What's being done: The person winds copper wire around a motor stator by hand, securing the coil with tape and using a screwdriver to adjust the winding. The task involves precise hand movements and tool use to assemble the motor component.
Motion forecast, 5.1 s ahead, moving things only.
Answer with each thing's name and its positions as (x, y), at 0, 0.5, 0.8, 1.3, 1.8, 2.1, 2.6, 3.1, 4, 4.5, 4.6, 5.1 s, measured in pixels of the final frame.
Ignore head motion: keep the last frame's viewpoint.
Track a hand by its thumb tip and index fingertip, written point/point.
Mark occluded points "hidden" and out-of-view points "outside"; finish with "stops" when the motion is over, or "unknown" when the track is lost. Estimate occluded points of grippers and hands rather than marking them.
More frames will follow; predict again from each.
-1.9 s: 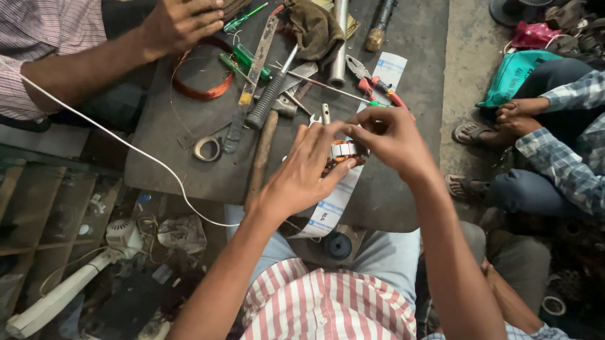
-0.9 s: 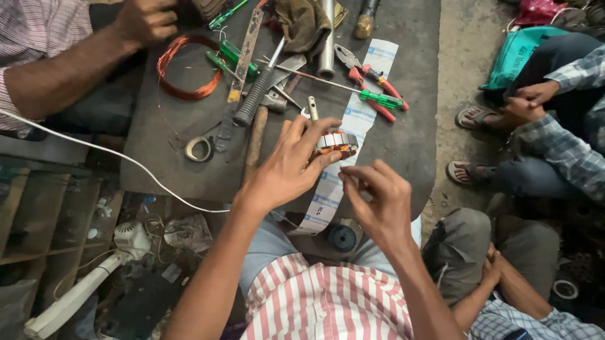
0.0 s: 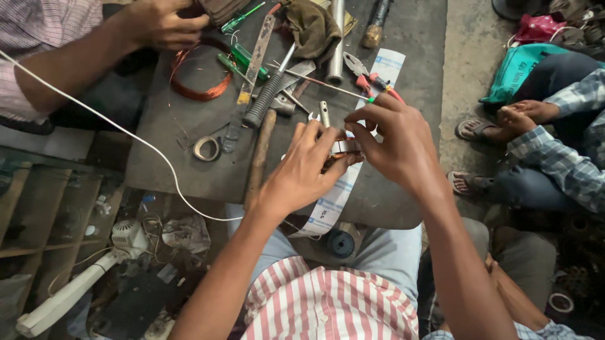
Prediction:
motor stator with copper windings: (344, 147) (345, 148) (344, 150) (345, 151) (347, 151) (341, 153) (344, 165) (346, 170) (349, 151) (351, 150) (351, 151) (348, 154)
left hand: (352, 161)/(343, 137) (350, 162)/(345, 134) (347, 160)/(342, 133) (348, 161)/(344, 132) (343, 166)/(348, 129) (352, 164)/(346, 138) (353, 179)/(344, 146) (350, 184)/(356, 154) (345, 163)/(351, 133) (357, 164)/(356, 134) (357, 166)/(357, 137) (355, 167)/(346, 136)
right hand: (354, 127)/(350, 118) (356, 128)/(358, 128) (381, 157)/(387, 150) (358, 183)/(360, 174) (353, 181)/(348, 168) (359, 149)/(355, 141) (358, 152)/(359, 152) (367, 157)/(370, 160) (354, 203)/(353, 178) (376, 176)/(373, 161) (379, 152)/(376, 140) (359, 134)/(359, 126)

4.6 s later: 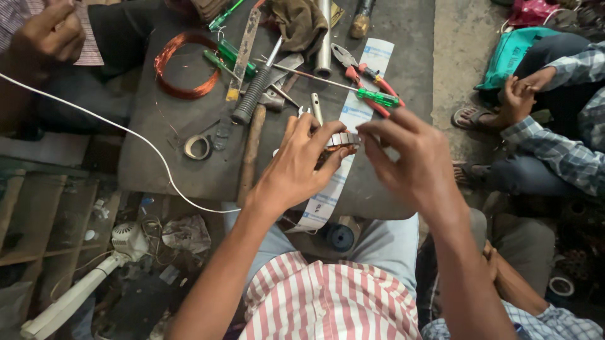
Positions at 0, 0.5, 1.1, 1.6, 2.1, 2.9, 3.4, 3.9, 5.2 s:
left hand: (346, 155)/(344, 126) (345, 157)/(333, 126) (340, 159)/(339, 137) (338, 161)/(334, 140) (339, 160)/(333, 138) (350, 167)/(341, 122) (347, 160)/(338, 136) (346, 159)/(335, 125) (344, 163)/(339, 123)
right hand: (367, 140)/(363, 128) (348, 123)/(348, 114) (364, 142)/(369, 139) (366, 175)/(367, 165) (353, 185)/(355, 173) (351, 189)/(348, 178) (354, 127)/(352, 120) (347, 129)/(347, 127) (344, 182)/(342, 170)

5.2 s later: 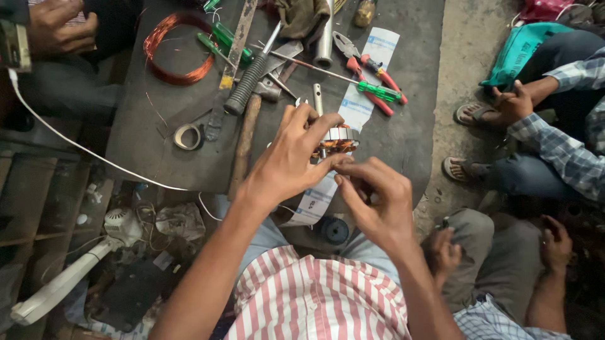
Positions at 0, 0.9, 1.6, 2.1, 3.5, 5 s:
motor stator with copper windings: (336, 138) (339, 153) (335, 141) stops
left hand: (342, 160)/(339, 118) (348, 170)/(339, 134) (341, 154)/(340, 128) (332, 155)/(344, 119) (338, 146)/(336, 123) (345, 154)/(333, 114)
right hand: (341, 180)/(341, 167) (360, 125)/(366, 115) (365, 163)/(369, 158) (331, 185)/(333, 176) (372, 135)/(374, 132) (347, 107)/(350, 101)

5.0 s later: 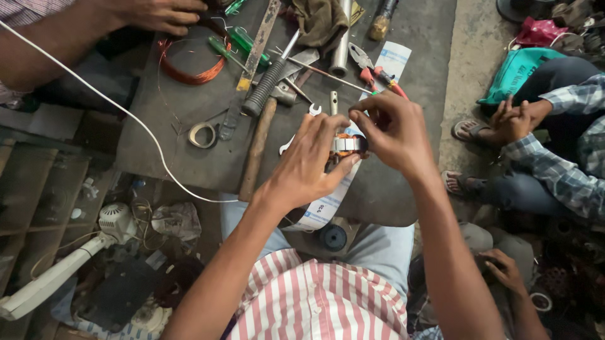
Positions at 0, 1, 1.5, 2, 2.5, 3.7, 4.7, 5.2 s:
left hand: (355, 157)/(347, 119) (353, 158)/(352, 123) (360, 157)/(357, 127) (358, 157)/(356, 117) (356, 154)/(355, 129) (361, 160)/(358, 130) (355, 160)/(354, 134) (344, 174)/(356, 127)
right hand: (356, 115)/(360, 109) (359, 182)/(359, 170) (375, 153)/(373, 143) (361, 122)/(366, 116) (389, 158)/(389, 149) (375, 129)/(373, 120) (387, 179)/(386, 171) (353, 199)/(351, 187)

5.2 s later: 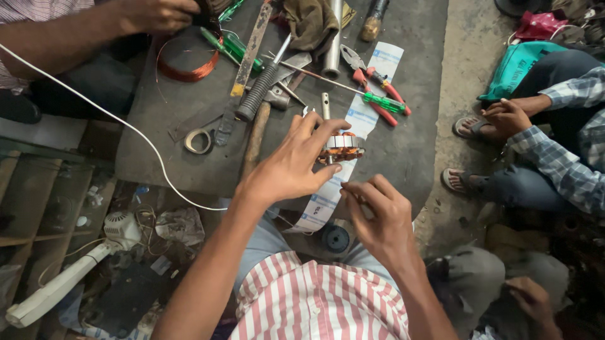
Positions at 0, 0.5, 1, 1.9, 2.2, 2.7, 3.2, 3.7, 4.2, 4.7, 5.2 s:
motor stator with copper windings: (340, 144) (339, 144) (337, 147) (339, 146) (338, 147) (339, 149) (343, 153) (337, 158) (335, 159) (334, 159) (324, 181)
left hand: (338, 171)/(347, 124) (345, 159)/(342, 130) (345, 162)/(338, 131) (344, 157)/(340, 130) (343, 159)/(338, 128) (350, 172)/(339, 125) (344, 168)/(340, 140) (341, 172)/(342, 146) (335, 171)/(331, 149) (332, 175)/(330, 150) (327, 210)/(334, 186)
right hand: (347, 196)/(345, 185) (363, 142)/(360, 133) (349, 126)/(349, 119) (356, 183)/(355, 171) (356, 191)/(354, 176) (334, 206)/(333, 192) (361, 132)/(358, 123) (362, 145)/(365, 142) (364, 184)/(361, 168) (345, 199)/(345, 179) (329, 211)/(337, 201)

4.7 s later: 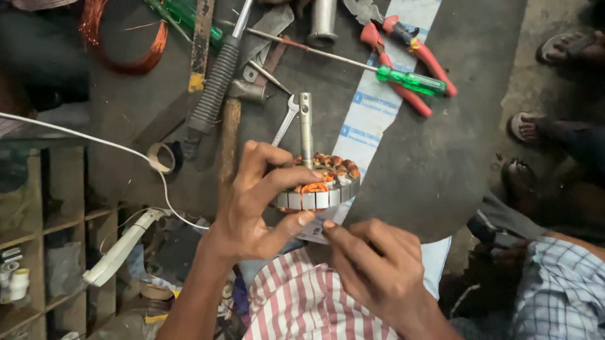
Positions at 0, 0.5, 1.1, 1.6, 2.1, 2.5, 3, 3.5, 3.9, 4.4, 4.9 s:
motor stator with copper windings: (315, 189) (314, 199) (316, 204) (316, 185) (314, 188) (295, 225) (286, 240) (305, 233) (304, 237) (293, 228) (322, 199)
small screwdriver with dull green handle: (164, 13) (164, 13) (164, 13) (164, 13) (164, 13) (164, 13) (164, 13) (164, 13) (150, 27) outside (437, 265)
left hand: (312, 216)/(309, 176) (316, 245)/(323, 218) (300, 235)/(292, 228) (320, 221)/(318, 208) (315, 211)/(305, 164) (324, 272)/(289, 197) (301, 255)/(285, 211) (322, 258)/(308, 211) (322, 261)/(311, 226) (305, 253)/(298, 204) (310, 192)/(303, 151)
right hand: (336, 240)/(332, 222) (322, 241)/(331, 231) (326, 230)/(329, 218) (329, 241)/(331, 228) (316, 287)/(303, 266) (292, 334)/(281, 307) outside/(304, 319) (315, 267)/(318, 235) (152, 67)/(139, 41) (188, 96)/(197, 44) (408, 272)/(412, 257)

